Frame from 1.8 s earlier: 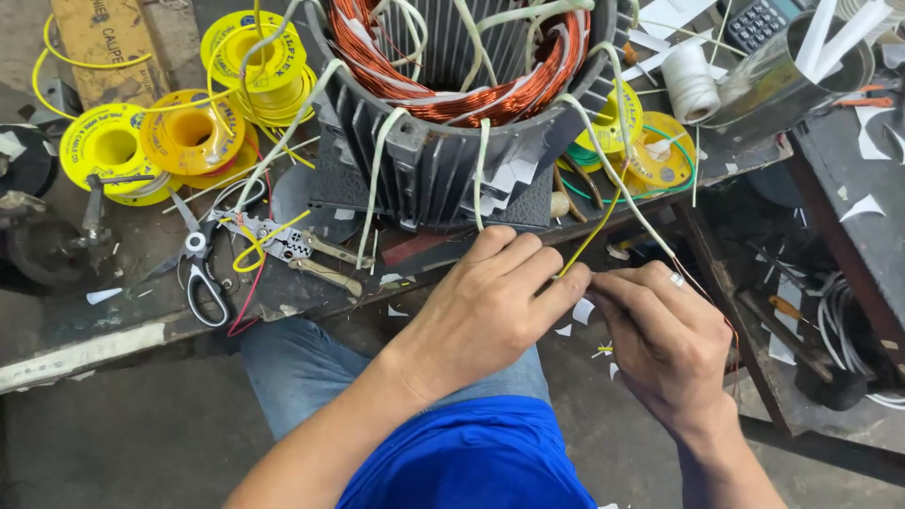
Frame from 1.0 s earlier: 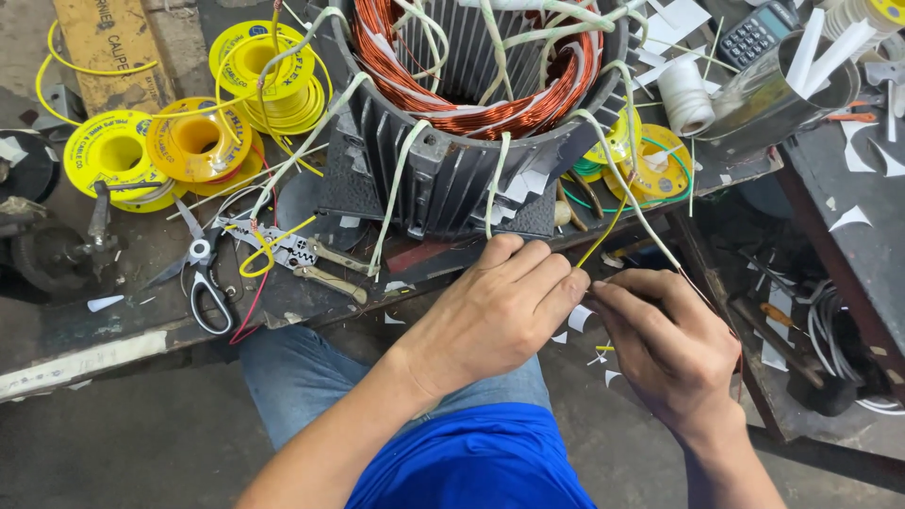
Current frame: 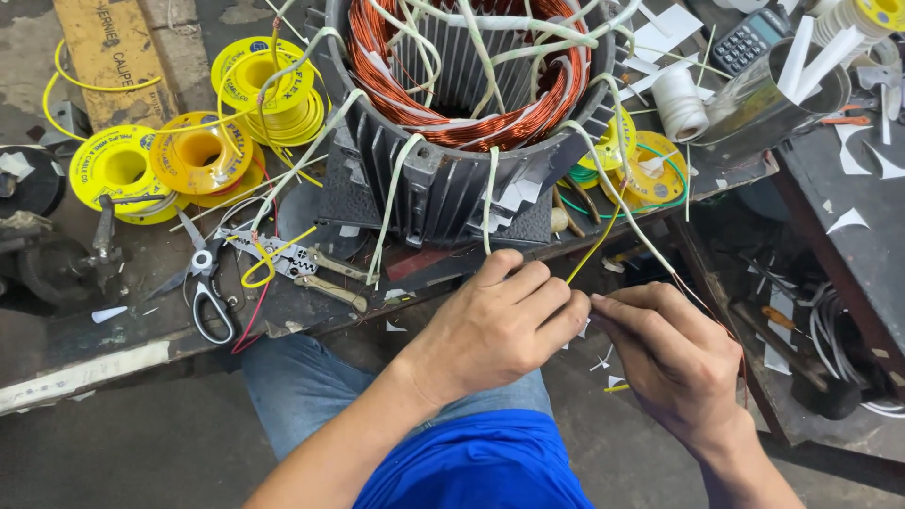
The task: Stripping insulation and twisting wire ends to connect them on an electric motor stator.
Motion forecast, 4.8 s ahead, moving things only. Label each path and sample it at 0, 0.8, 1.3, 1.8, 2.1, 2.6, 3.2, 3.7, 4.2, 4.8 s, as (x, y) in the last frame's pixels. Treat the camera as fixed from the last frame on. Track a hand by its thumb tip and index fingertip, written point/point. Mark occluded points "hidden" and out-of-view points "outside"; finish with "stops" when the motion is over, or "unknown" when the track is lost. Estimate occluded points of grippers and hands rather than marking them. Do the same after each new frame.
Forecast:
short yellow wire: (615, 389) (594, 307) (599, 308) (617, 401) (634, 435) (609, 418) (619, 421) (633, 397) (642, 390) (701, 403)
white-sleeved copper stator lead: (488, 201) (484, 203) (485, 203) (483, 204) (489, 207) (487, 205) (484, 203) (477, 200) (462, 197) (465, 196)
left hand: (585, 305)/(574, 299) (572, 298)/(575, 293) (577, 302)/(578, 296) (586, 306)/(584, 302) (587, 322)/(593, 319) (572, 312)/(583, 306) (556, 322)/(560, 321) (552, 326)/(556, 325) (514, 309)/(537, 314) (539, 306)/(555, 312)
right hand: (595, 311)/(597, 302) (606, 314)/(606, 297) (609, 311)/(609, 297) (600, 322)/(607, 303) (609, 344)/(604, 329) (597, 324)/(599, 316) (604, 349)/(585, 327) (670, 281)/(620, 288) (678, 354)/(658, 307) (548, 348)/(537, 314)

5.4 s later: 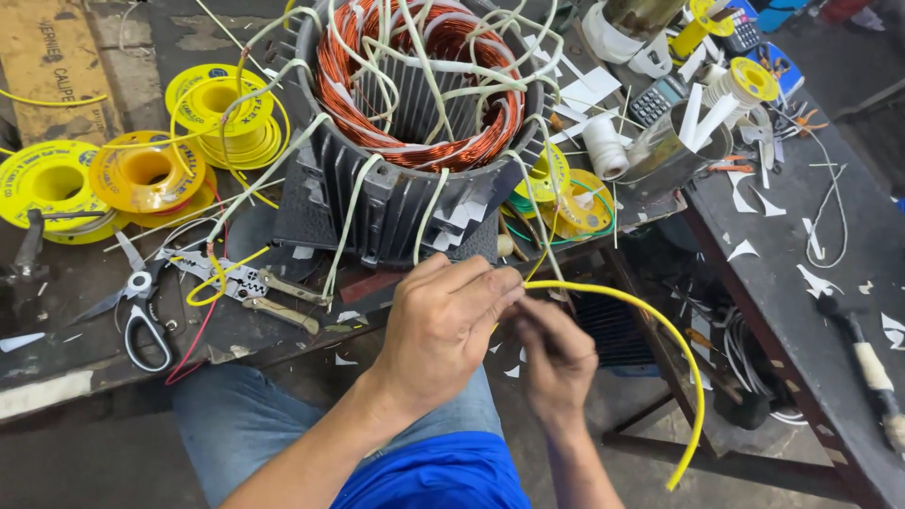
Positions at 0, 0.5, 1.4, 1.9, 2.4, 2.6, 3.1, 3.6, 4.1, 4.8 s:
short yellow wire: (670, 328) (628, 275) (612, 316) (585, 305) (594, 310) (571, 415) (614, 373) (605, 368) (613, 346) (592, 322)
white-sleeved copper stator lead: (427, 215) (425, 215) (421, 220) (420, 223) (423, 224) (425, 226) (429, 228) (436, 232) (426, 225) (423, 221)
left hand: (520, 284)/(520, 282) (513, 268)/(511, 272) (508, 293)/(508, 295) (488, 283)/(498, 290) (496, 292)/(504, 295) (485, 302)/(503, 311) (492, 318)/(487, 338) (507, 333)/(509, 349) (475, 310)/(501, 308) (478, 286)/(490, 291)
right hand: (522, 320)/(516, 300) (617, 354)/(610, 300) (526, 393)/(520, 348) (503, 354)/(484, 332) (521, 366)/(501, 346) (533, 341)/(529, 308) (493, 265)/(513, 284) (518, 260)/(498, 261) (476, 346)/(470, 355) (490, 360)/(493, 348)

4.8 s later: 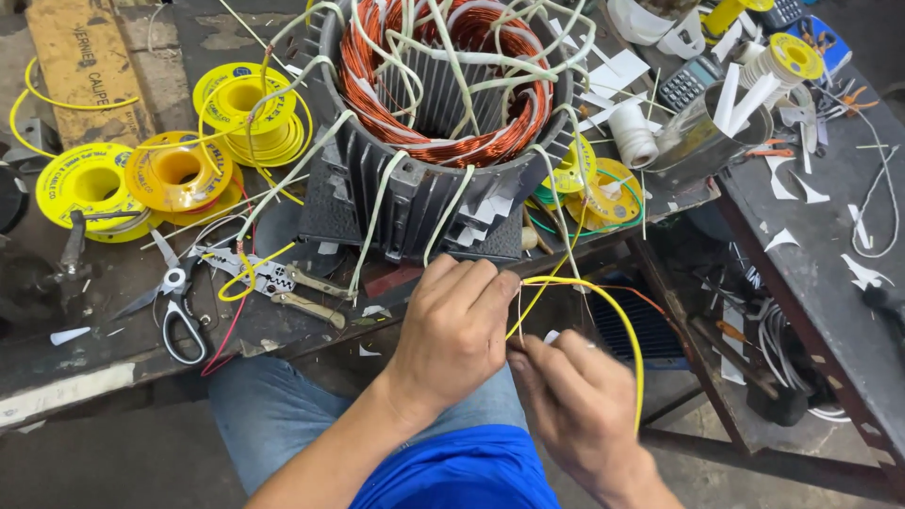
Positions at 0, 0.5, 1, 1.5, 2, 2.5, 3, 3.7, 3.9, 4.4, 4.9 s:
short yellow wire: (622, 317) (712, 421) (569, 405) (490, 421) (470, 458) (440, 486) (467, 506) (445, 483) (448, 486) (428, 475) (450, 483)
white-sleeved copper stator lead: (445, 215) (450, 221) (431, 255) (426, 254) (428, 245) (431, 238) (453, 246) (445, 240) (448, 244) (457, 240) (465, 249)
left hand: (503, 281)/(514, 286) (508, 307)/(513, 322) (447, 345)/(443, 325) (458, 354)/(474, 343) (447, 367)/(461, 365) (437, 356)/(458, 344) (426, 373)/(442, 364) (430, 363)/(445, 373) (433, 361)/(448, 374) (416, 361)/(437, 347) (422, 358)/(441, 347)
right hand: (515, 355)/(518, 343) (520, 254)/(534, 255) (529, 276)/(527, 296) (500, 301)/(497, 297) (464, 302)/(447, 306) (416, 330)/(399, 291) (361, 421)/(340, 368) (503, 312)/(485, 317) (417, 307)/(399, 316) (450, 352)/(445, 347) (460, 430)/(441, 422)

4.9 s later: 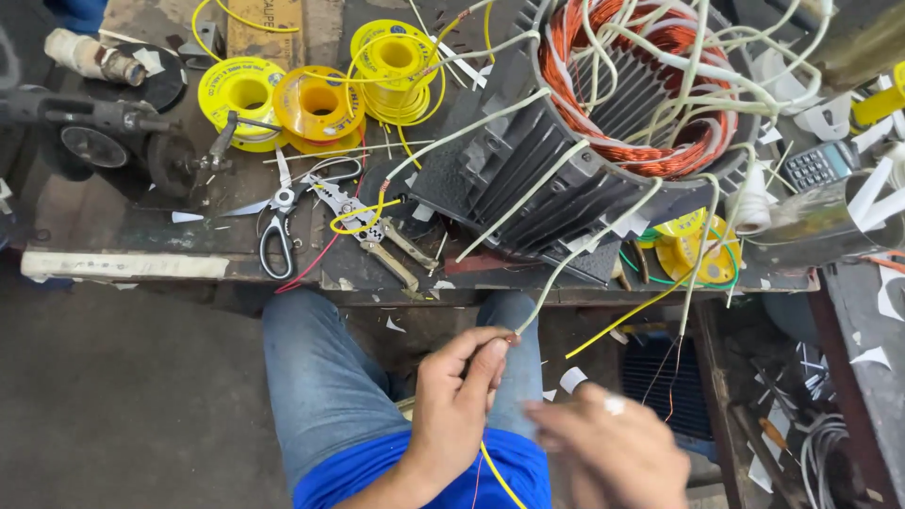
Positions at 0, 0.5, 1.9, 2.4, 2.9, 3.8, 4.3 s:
short yellow wire: (495, 471) (493, 479) (519, 482) (515, 479) (529, 461) (509, 486) (519, 475)
white-sleeved copper stator lead: (575, 254) (578, 258) (589, 262) (576, 249) (604, 254) (590, 262) (600, 264)
left hand: (500, 344)/(519, 341) (505, 350)/(520, 368) (522, 371)/(537, 382) (525, 359)/(547, 363) (518, 366)/(533, 350) (548, 374)/(554, 388) (522, 359)/(543, 356)
right hand: (547, 422)/(524, 408) (528, 291)/(511, 291) (629, 396)/(613, 401) (493, 284)/(486, 304) (522, 403)/(533, 332) (509, 279)/(516, 305) (593, 385)/(572, 375)

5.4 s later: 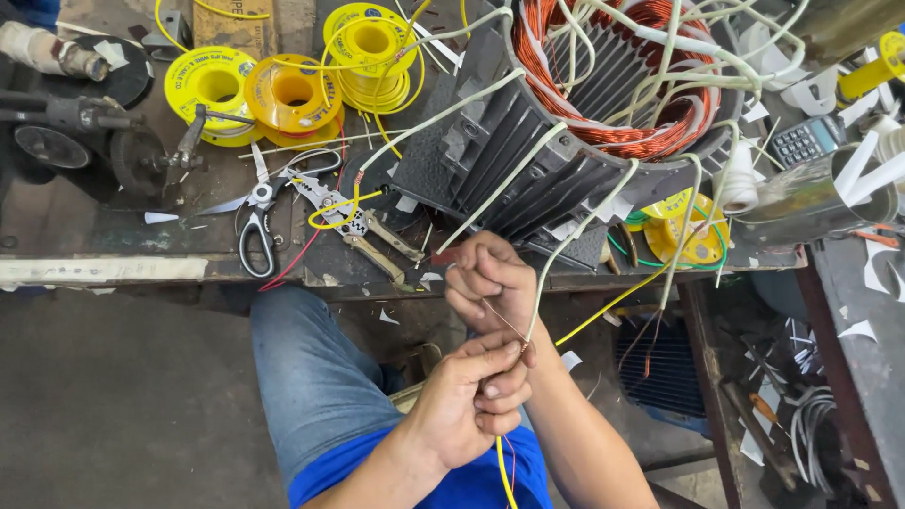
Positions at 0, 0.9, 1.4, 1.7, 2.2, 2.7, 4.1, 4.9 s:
short yellow wire: (503, 469) (503, 452) (487, 470) (482, 461) (491, 372) (494, 423) (444, 430) (401, 440)
white-sleeved copper stator lead: (566, 243) (571, 247) (556, 237) (543, 213) (593, 228) (581, 217) (532, 181) (535, 189)
orange-handled cutting pliers: (619, 245) (619, 245) (619, 245) (619, 245) (619, 245) (619, 245) (613, 237) (627, 355)
left hand: (520, 348)/(529, 361) (496, 336)/(514, 342) (507, 341)/(518, 360) (488, 321)/(498, 312) (476, 290)/(502, 286) (483, 294)/(505, 298) (481, 262)/(493, 275) (480, 285)/(492, 289)
right hand: (478, 255)/(468, 266) (561, 421)/(530, 427) (540, 283)/(532, 304) (474, 241)/(466, 258) (510, 322)/(507, 272) (554, 295)/(540, 327) (605, 227)/(620, 224) (629, 374)/(588, 378)

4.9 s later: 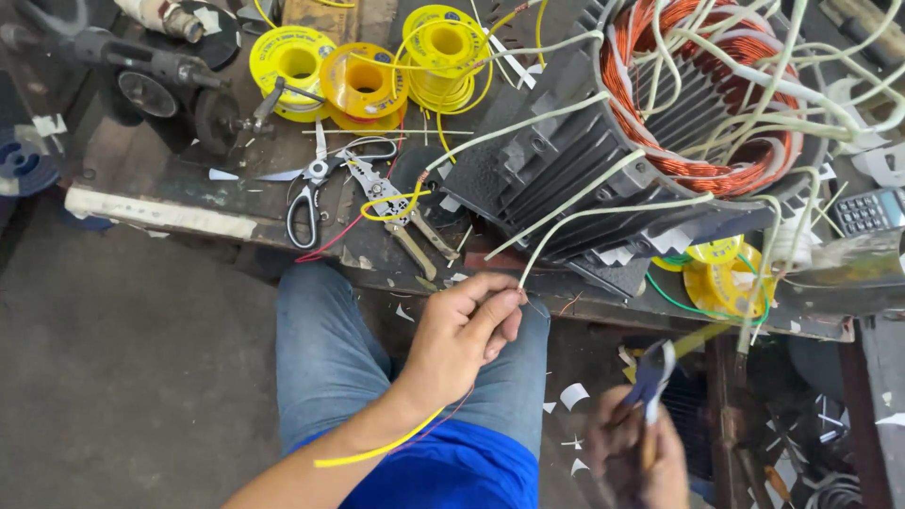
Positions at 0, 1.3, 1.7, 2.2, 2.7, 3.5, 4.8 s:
short yellow wire: (410, 434) (389, 436) (399, 437) (396, 441) (404, 419) (415, 436) (406, 455)
white-sleeved copper stator lead: (587, 212) (622, 233) (619, 231) (615, 231) (615, 230) (650, 256) (620, 230)
orange-handled cutting pliers: (649, 396) (539, 374) (539, 363) (538, 359) (531, 361) (547, 382) (662, 274)
left hand: (515, 297)/(525, 304) (518, 320)/(534, 309) (519, 319)/(532, 306) (515, 319)/(529, 302) (515, 315)/(526, 306) (530, 327)/(544, 327) (533, 304)/(538, 302)
right hand: (648, 415)/(603, 412) (551, 416)/(535, 414) (549, 400)/(521, 404) (532, 410)/(518, 415) (545, 399)/(530, 410) (561, 410)/(552, 425) (646, 276)/(670, 252)

